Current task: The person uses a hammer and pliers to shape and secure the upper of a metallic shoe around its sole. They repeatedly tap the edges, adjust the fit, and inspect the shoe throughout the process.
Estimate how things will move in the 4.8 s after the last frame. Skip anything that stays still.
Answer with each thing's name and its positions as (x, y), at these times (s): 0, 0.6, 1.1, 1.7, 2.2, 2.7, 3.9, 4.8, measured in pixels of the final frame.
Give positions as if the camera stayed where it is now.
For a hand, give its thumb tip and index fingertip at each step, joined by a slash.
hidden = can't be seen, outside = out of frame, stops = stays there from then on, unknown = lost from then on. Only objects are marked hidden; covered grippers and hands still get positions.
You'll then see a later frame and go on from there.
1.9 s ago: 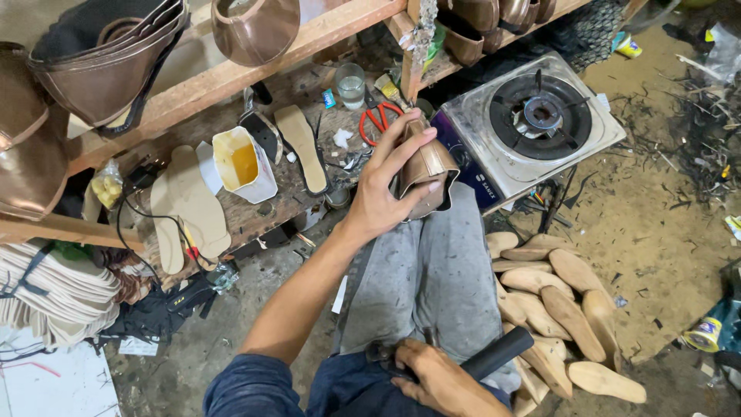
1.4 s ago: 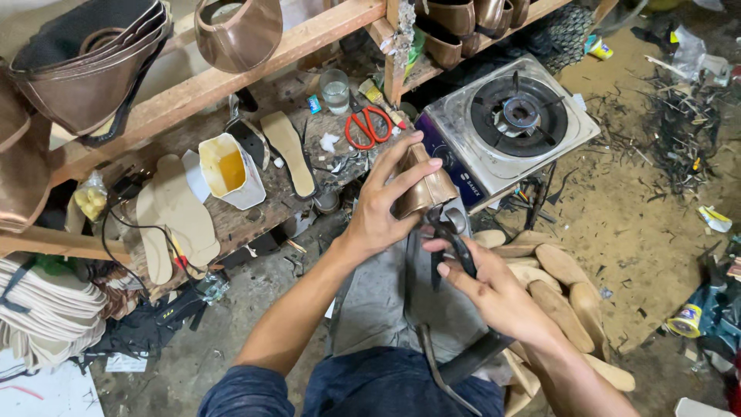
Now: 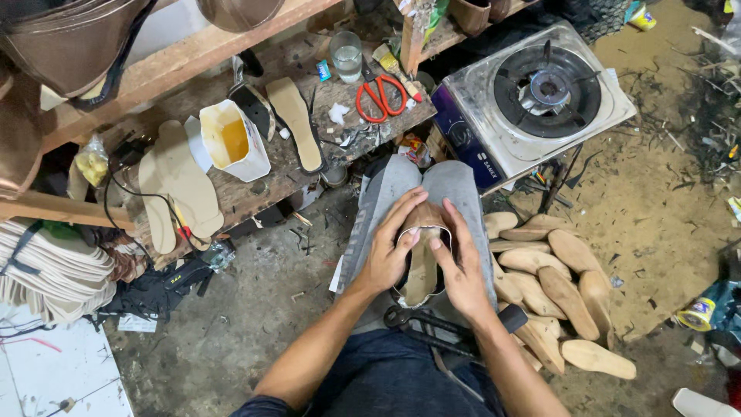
bronze shoe on wooden last: (423, 253) (435, 216) (417, 241) (346, 216) (389, 198) (417, 195) (429, 189) (433, 182)
black metal pliers: (426, 328) (426, 328) (426, 328) (426, 328) (426, 328) (404, 318) (461, 232) (418, 234)
left hand: (419, 230)/(424, 195) (427, 238)/(422, 183) (410, 276)/(405, 219) (294, 209)/(306, 186) (381, 230)/(357, 178) (416, 216)/(417, 177) (395, 207)/(405, 183) (416, 201)/(417, 171)
right hand: (437, 242)/(446, 206) (444, 233)/(448, 193) (431, 266)/(438, 244) (395, 226)/(371, 182) (436, 215)/(424, 175) (407, 325)/(414, 310) (446, 237)/(442, 227) (419, 238)/(429, 230)

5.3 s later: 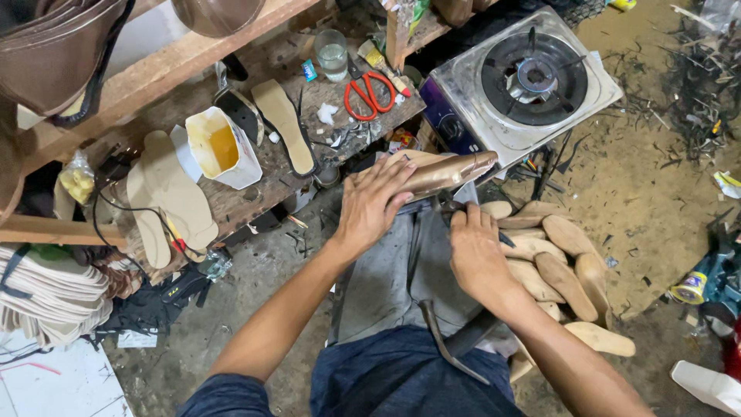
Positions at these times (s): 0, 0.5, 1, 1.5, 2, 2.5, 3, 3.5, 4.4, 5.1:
black metal pliers: (469, 218) (449, 206) (458, 204) (459, 201) (460, 198) (464, 206) (395, 337) (391, 329) stops
black-handled hammer: (465, 338) (465, 338) (465, 338) (465, 338) (465, 338) (465, 338) (465, 338) (531, 323) (533, 228) (459, 205)
left hand: (409, 197)/(411, 165) (406, 197)/(411, 165) (418, 193)/(427, 155) (423, 185)/(435, 151) (430, 184)/(440, 156) (435, 185)/(440, 158) (440, 181)/(438, 162) (406, 209)/(434, 158) (420, 198)/(435, 168) (419, 196)/(420, 165)
right hand: (459, 249)/(457, 229) (456, 233)/(456, 218) (467, 233)/(466, 215) (473, 223)/(469, 206) (474, 221)/(472, 207) (461, 223)/(462, 216) (443, 339)/(431, 314) (533, 345)/(521, 321) (478, 215)/(472, 224) (439, 217)/(442, 209)

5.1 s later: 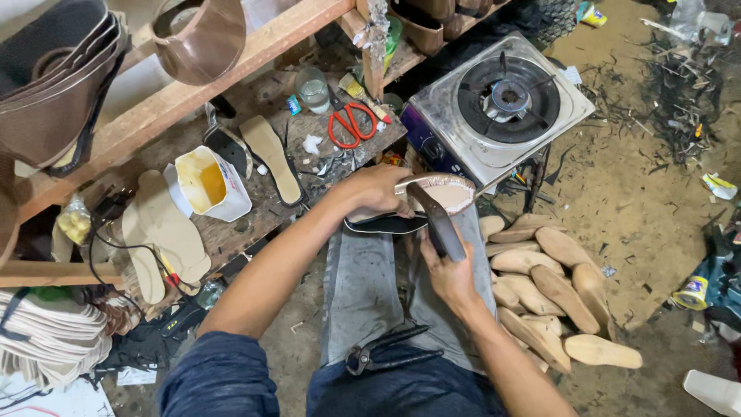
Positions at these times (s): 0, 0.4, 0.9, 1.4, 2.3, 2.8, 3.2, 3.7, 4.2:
bronze shoe on wooden last: (412, 199) (409, 200) (416, 195) (412, 196) (404, 201) (405, 205) (400, 223) (386, 207) (400, 203)
black metal pliers: (386, 352) (386, 352) (386, 352) (386, 352) (386, 352) (386, 352) (386, 352) (373, 358) (397, 289)
black-handled hammer: (440, 226) (474, 236) (406, 216) (407, 223) (481, 217) (487, 245) (462, 369) (479, 367) (479, 367)
left hand: (406, 217)/(406, 187) (372, 206)/(369, 180) (371, 206)/(368, 179) (370, 206)/(364, 181) (365, 209)/(361, 182) (366, 221)/(357, 188) (369, 257)/(366, 220) (429, 204)/(443, 167) (386, 219)/(386, 190)
right hand: (427, 237)/(429, 229) (437, 231)/(438, 230) (404, 237)/(408, 230) (409, 234)/(415, 229) (465, 213)/(462, 230) (478, 261)/(477, 274) (468, 341)/(482, 336) (379, 372)/(381, 343) (398, 299)/(397, 290)

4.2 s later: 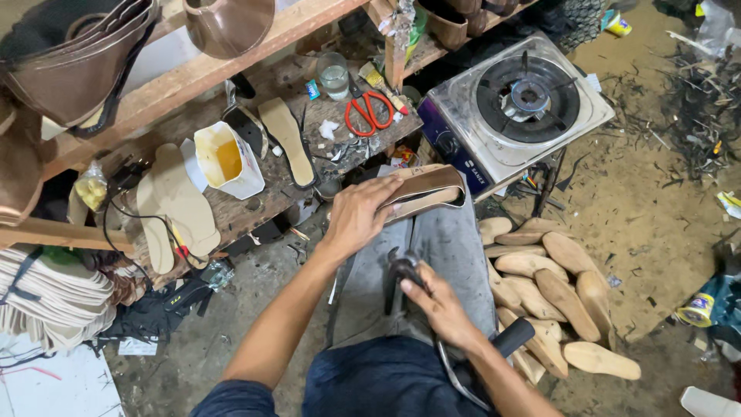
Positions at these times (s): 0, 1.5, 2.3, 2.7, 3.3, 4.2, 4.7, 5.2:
black metal pliers: (402, 278) (426, 224) (463, 210) (456, 218) (421, 252) (397, 234) stops
left hand: (396, 209)/(398, 180) (412, 198)/(412, 167) (430, 190)/(433, 156) (430, 202)/(434, 160) (386, 233)/(398, 191) (372, 230)/(388, 186) (379, 210)/(384, 181) (381, 215)/(387, 180)
right hand: (402, 288)/(402, 279) (428, 238)/(434, 230) (465, 231)/(471, 223) (444, 217)/(457, 214) (416, 250)/(404, 253) (403, 250)/(411, 240) (409, 248)/(414, 240) (409, 248)/(415, 241)

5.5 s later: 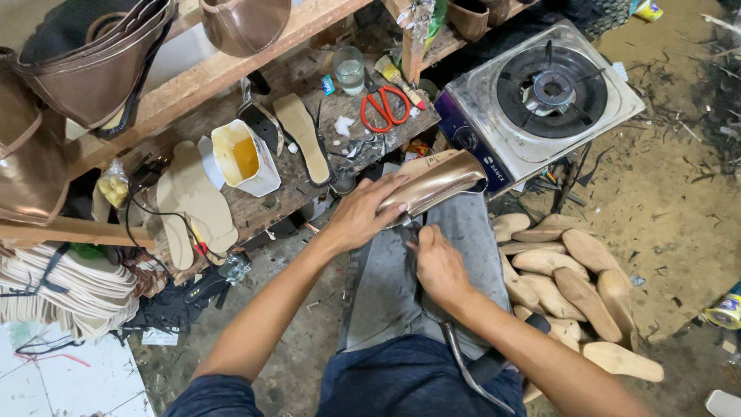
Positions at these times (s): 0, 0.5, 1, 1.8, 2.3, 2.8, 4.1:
bronze shoe on wooden last: (426, 188) (425, 187) (425, 182) (457, 203) stops
black metal pliers: (413, 234) (415, 236) (394, 336) stops
black-handled hammer: (484, 365) (484, 365) (484, 368) (650, 338) (467, 269) (451, 254) (487, 246)
left hand: (401, 209)/(405, 175) (404, 208)/(405, 172) (412, 204)/(406, 175) (425, 234)/(427, 199) stops
right hand: (413, 243)/(425, 238) (407, 255)/(417, 251) (463, 328)/(464, 306) (584, 328)/(576, 288) (452, 279)/(461, 260) (450, 272)/(459, 262) (463, 258)/(466, 259)

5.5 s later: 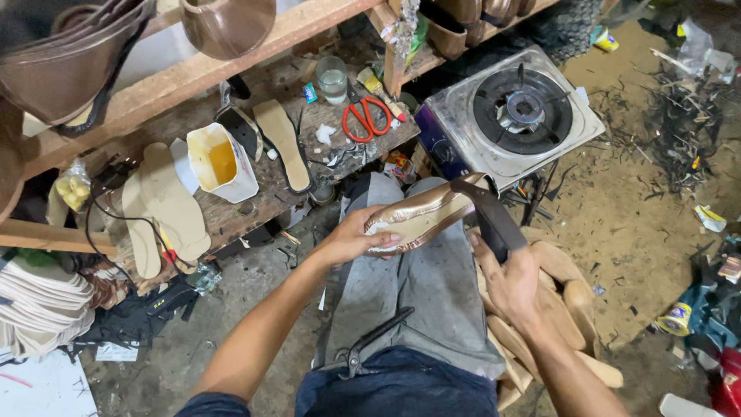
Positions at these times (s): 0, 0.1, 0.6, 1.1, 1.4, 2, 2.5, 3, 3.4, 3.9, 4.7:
bronze shoe on wooden last: (426, 215) (425, 215) (426, 212) (430, 223) (400, 215) (413, 262) (525, 191) (590, 105) (556, 119) (582, 110) (560, 121)
black-handled hammer: (492, 224) (482, 256) (422, 266) (476, 357) stops
left hand: (397, 240)/(404, 212) (396, 239)/(403, 212) (389, 242)/(400, 205) (364, 226)/(393, 206) (348, 207)/(366, 191) (390, 223)/(414, 234) (397, 231)/(418, 221) (397, 240)/(416, 226) stops
right hand: (472, 242)/(479, 234) (454, 255)/(463, 244) (423, 289)/(433, 276) (488, 246)/(500, 219) (438, 252)/(449, 235) (435, 293)/(463, 246) (572, 187)/(511, 176) (563, 128)/(577, 69) (542, 103)/(595, 95) (558, 124)/(594, 64) (547, 109)/(585, 106)

